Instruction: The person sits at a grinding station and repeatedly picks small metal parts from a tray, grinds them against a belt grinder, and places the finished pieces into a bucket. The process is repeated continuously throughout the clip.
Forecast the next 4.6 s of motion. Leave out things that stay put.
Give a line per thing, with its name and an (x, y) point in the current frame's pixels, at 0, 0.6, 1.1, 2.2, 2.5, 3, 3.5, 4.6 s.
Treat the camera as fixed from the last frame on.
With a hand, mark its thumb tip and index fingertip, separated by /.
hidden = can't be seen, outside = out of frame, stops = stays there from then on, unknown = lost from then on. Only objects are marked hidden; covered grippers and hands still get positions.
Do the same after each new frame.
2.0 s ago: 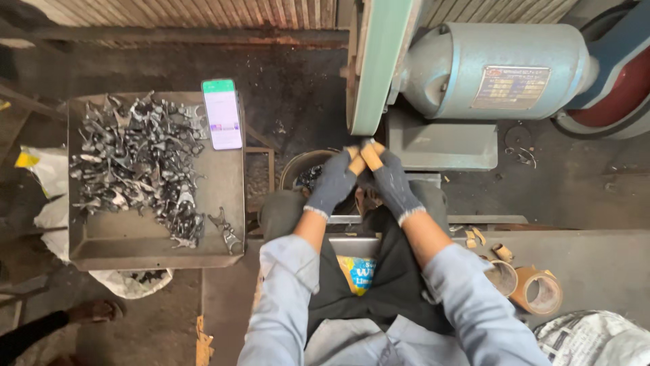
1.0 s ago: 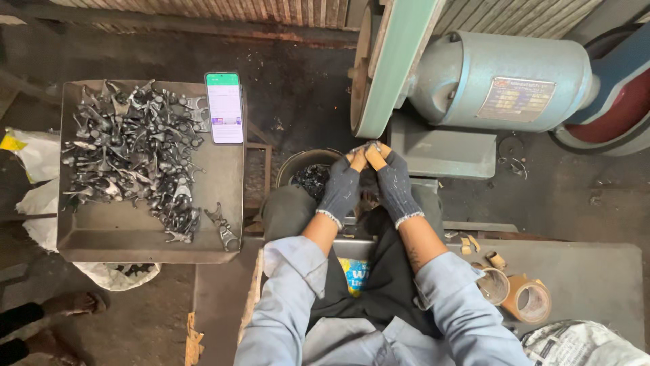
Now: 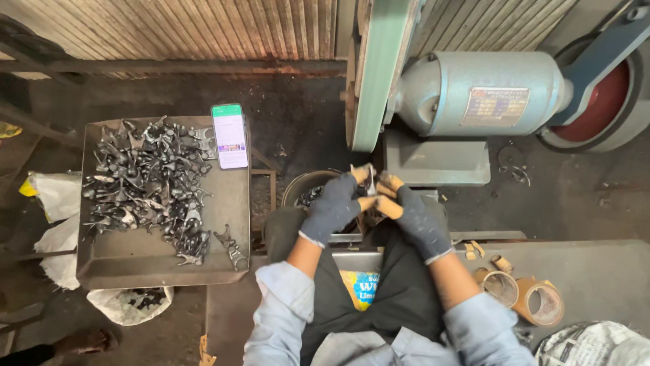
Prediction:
forked metal part: (371, 183) (371, 181) (372, 195) (359, 163) (365, 163) (383, 153) hidden hidden
forked metal part: (224, 237) (224, 237) (224, 237) (224, 237) (224, 237) (224, 237) hidden (355, 164)
left hand: (371, 200)/(369, 172) (368, 199)/(372, 176) (373, 212)/(371, 182) (369, 186)/(373, 181) (370, 191)/(368, 196) (390, 159)/(390, 160) (242, 226)/(228, 218) (352, 172)/(356, 170)
right hand: (378, 198)/(377, 178) (363, 194)/(364, 169) (377, 215)/(369, 189) (362, 168)/(355, 172) (368, 160)/(361, 168) (400, 151)/(388, 155) (331, 230)/(328, 216) (359, 168)/(354, 168)

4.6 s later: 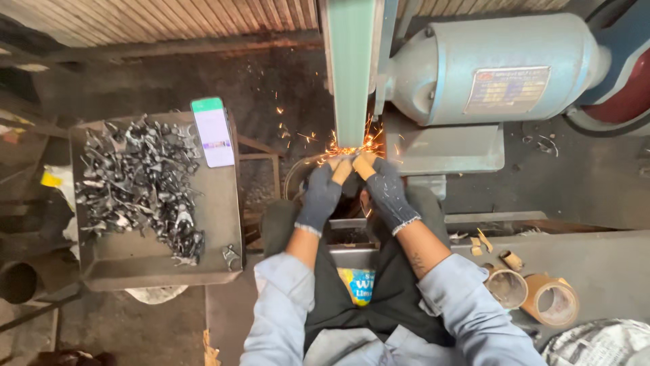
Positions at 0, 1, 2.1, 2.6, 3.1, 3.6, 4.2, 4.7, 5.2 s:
forked metal part: (350, 156) (356, 214) (335, 233) hidden hidden hidden (354, 188) (350, 151) (350, 156)
left hand: (349, 163)/(354, 160) (321, 176)/(310, 155) (252, 236)/(238, 228) (255, 229)/(237, 224) (227, 220)/(220, 212) (362, 206)/(358, 202) (365, 192)/(364, 186) (359, 163)/(357, 161) (358, 163)/(355, 155)
right hand: (356, 158)/(352, 157) (382, 210)/(379, 193) (342, 245)/(342, 228) (338, 240)/(339, 223) (337, 242)/(337, 226) (360, 187)/(358, 179) (365, 181)/(359, 177) (355, 152)/(356, 155) (366, 153)/(353, 154)

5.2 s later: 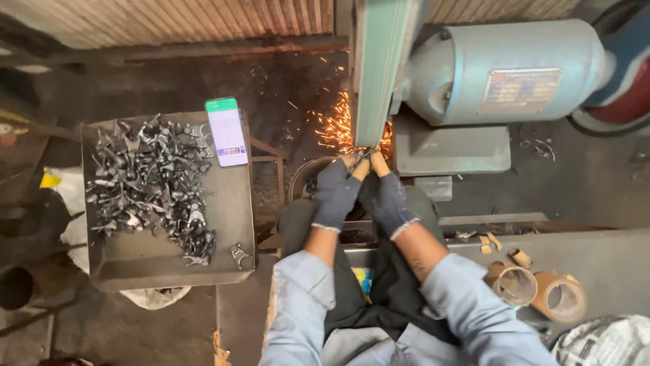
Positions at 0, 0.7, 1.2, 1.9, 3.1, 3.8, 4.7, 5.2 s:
forked metal part: (363, 157) (374, 144) (371, 183) (371, 160) (369, 166) (363, 157) (387, 165) hidden
forked metal part: (240, 255) (240, 255) (240, 255) (240, 255) (240, 255) (240, 255) (240, 255) (295, 237)
left hand: (369, 163)/(365, 156) (371, 148)/(373, 146) (377, 202)/(374, 179) (376, 172)/(380, 160) (372, 182)/(376, 165) (375, 167)/(372, 162) (299, 192)/(298, 188) (252, 213)/(250, 207)
right hand: (376, 154)/(363, 155) (378, 147)/(370, 148) (372, 194)/(380, 188) (367, 168)/(364, 163) (364, 180)/(362, 169) (365, 150)/(362, 153) (385, 180)/(385, 164) (339, 246)/(336, 227)

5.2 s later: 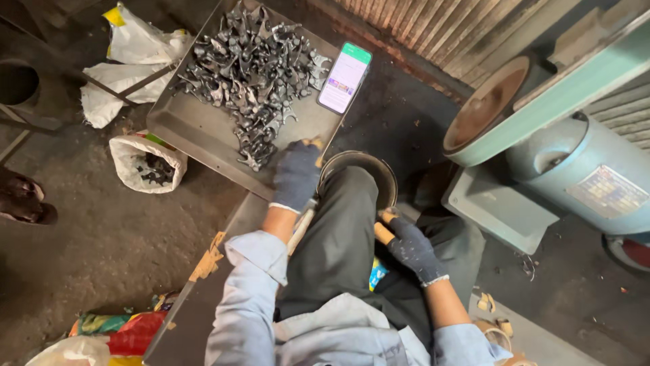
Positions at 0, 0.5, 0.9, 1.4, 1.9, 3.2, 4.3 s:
forked metal part: (350, 196) (424, 212) (442, 182) (456, 170) (463, 170) (446, 170) (452, 169)
left hand: (319, 157)/(318, 152) (419, 236)/(422, 206) (433, 182)/(422, 183) (449, 172)/(453, 172) (460, 177)/(460, 178) (445, 180)/(436, 181) (452, 174)/(446, 174)
right hand: (376, 229)/(379, 213) (422, 215)/(414, 203) (439, 190)/(427, 182) (458, 177)/(449, 176) (467, 176)/(458, 173) (446, 175)/(444, 179) (457, 176)/(448, 170)

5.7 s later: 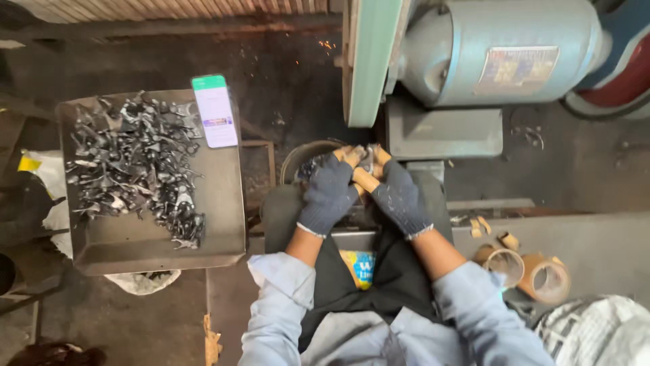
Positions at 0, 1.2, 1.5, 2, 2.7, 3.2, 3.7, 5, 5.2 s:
forked metal part: (368, 159) (361, 148) (358, 134) (382, 126) hidden hidden hidden hidden hidden
forked metal part: (184, 197) (184, 197) (184, 197) hidden hidden (360, 180) (358, 131) (370, 143) (357, 129)
left hand: (363, 181)/(360, 148) (372, 181)/(362, 146) (370, 158)/(372, 154) (388, 137)/(391, 147) (191, 180)/(191, 177) (364, 179)/(353, 173) (359, 137)/(354, 138) (373, 157)/(374, 147) (358, 141)/(354, 140)
right hand: (361, 173)/(366, 155) (360, 155)/(353, 158) (358, 137)/(353, 139) (394, 119)/(387, 126) (333, 205)/(332, 186) (375, 164)/(363, 164) (363, 125)/(349, 131) (374, 143)/(377, 133) (357, 131)/(353, 138)

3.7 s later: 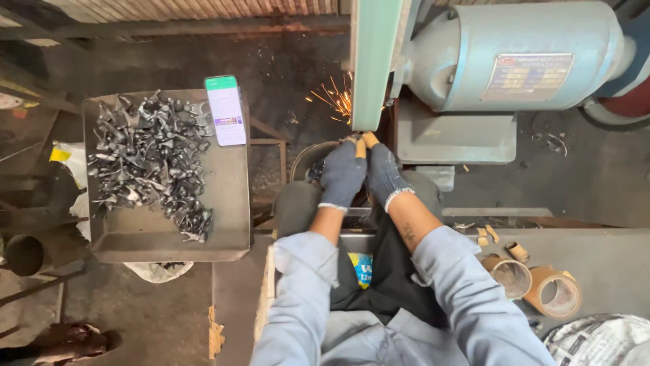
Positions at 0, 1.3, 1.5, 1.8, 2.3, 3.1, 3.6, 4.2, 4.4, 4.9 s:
forked metal part: (359, 136) (367, 149) (357, 135) (363, 136) (362, 146) (372, 138) (367, 158) (371, 159) (365, 172) (362, 140)
left hand: (361, 142)/(357, 142) (372, 162)/(375, 152) (360, 146)/(357, 144) (368, 153)/(365, 146) (363, 152)/(367, 146) (376, 144)/(375, 138) (377, 175)/(381, 152) (370, 180)/(369, 152) (372, 193)/(352, 154) (370, 150)/(376, 145)
right hand: (366, 130)/(352, 136) (375, 148)/(380, 138) (359, 136)/(356, 142) (371, 136)/(365, 143) (376, 147)/(371, 142) (381, 145)/(377, 134) (371, 171)/(365, 153) (364, 175)/(365, 142) (366, 178)/(362, 164) (360, 159)/(357, 147)

